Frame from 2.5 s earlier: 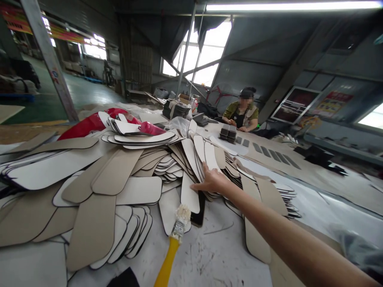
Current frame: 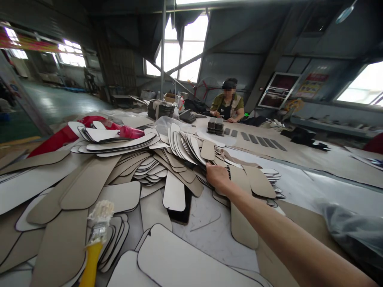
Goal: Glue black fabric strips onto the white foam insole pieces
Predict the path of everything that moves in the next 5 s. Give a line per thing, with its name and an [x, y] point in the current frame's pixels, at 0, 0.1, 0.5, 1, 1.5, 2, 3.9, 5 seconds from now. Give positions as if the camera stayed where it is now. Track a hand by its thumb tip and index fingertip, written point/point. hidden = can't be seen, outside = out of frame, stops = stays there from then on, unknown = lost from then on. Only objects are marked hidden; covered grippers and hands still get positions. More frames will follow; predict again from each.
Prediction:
yellow-handled glue brush: hidden hidden hidden [73, 281] outside outside outside outside
stack of plain white foam insole pieces: [191, 151] [196, 151] [209, 153] [256, 163] [274, 166] outside outside hidden

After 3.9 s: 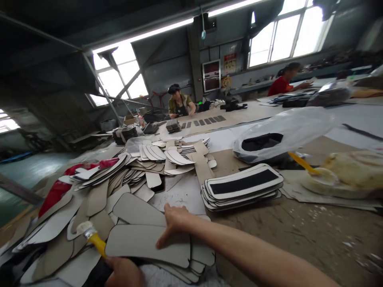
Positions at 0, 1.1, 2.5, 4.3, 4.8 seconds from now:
yellow-handled glue brush: [96, 239] [121, 214] [180, 208] hidden hidden
bundle of black fabric strips: [99, 275] [98, 264] [172, 240] hidden hidden
stack of plain white foam insole pieces: [154, 242] [187, 247] [262, 237] hidden [215, 230]
stack of white insole pieces with black strips: [241, 186] [241, 186] [241, 186] [248, 190] [248, 190]
left hand: [111, 255]/[116, 263] [126, 233]/[131, 235] [185, 225]/[185, 233] unknown
right hand: [158, 251]/[165, 208] [203, 260]/[188, 227] [263, 249]/[240, 226] [246, 193]/[227, 184] [240, 190]/[224, 185]

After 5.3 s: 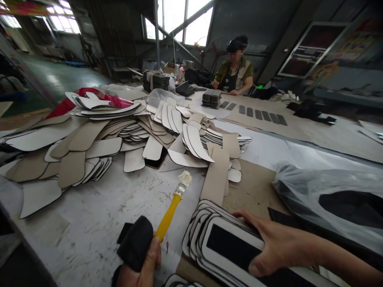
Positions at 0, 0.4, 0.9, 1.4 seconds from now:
yellow-handled glue brush: [173, 207] [191, 193] [178, 164] [162, 167]
bundle of black fabric strips: [136, 242] [163, 217] [156, 184] [135, 193]
stack of white insole pieces with black strips: [245, 251] [221, 250] [205, 223] [201, 235]
left hand: [161, 234]/[163, 250] [182, 212]/[185, 223] [172, 182]/[174, 193] [155, 189]/[160, 196]
right hand: [261, 273]/[232, 216] outside/[225, 215] [222, 251]/[207, 191] [201, 268]/[192, 198]

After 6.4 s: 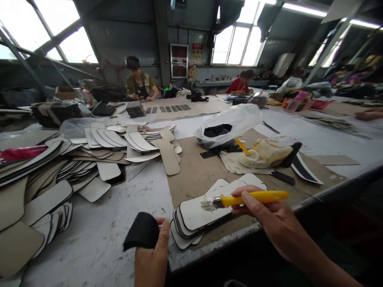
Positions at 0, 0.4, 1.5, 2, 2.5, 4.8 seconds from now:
yellow-handled glue brush: [242, 200] [220, 206] [273, 147] [271, 149] [258, 191] [215, 222]
bundle of black fabric strips: [142, 231] [165, 213] hidden hidden [173, 228] [173, 260]
left hand: [170, 217]/[166, 220] [181, 211]/[179, 213] unknown
right hand: [243, 197]/[233, 196] [222, 199]/[215, 202] [273, 148]/[268, 148] [273, 147]/[267, 149] [255, 191]/[248, 191] [200, 246]/[204, 245]

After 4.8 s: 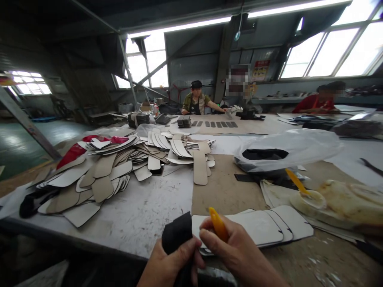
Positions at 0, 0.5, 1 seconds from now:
yellow-handled glue brush: [219, 226] [252, 263] [297, 265]
bundle of black fabric strips: [178, 234] [175, 237] [172, 239]
single black fabric strip: hidden [216, 250] [232, 244]
right hand: [199, 233]/[204, 239] [233, 226]/[242, 240] [270, 237]/[290, 270]

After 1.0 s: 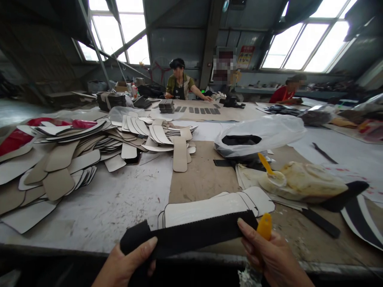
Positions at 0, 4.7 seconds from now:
bundle of black fabric strips: [135, 238] [139, 225]
single black fabric strip: [202, 232] [208, 224]
single white foam insole piece: [206, 210] [209, 225]
left hand: [158, 236]/[150, 267] [158, 220]/[158, 213]

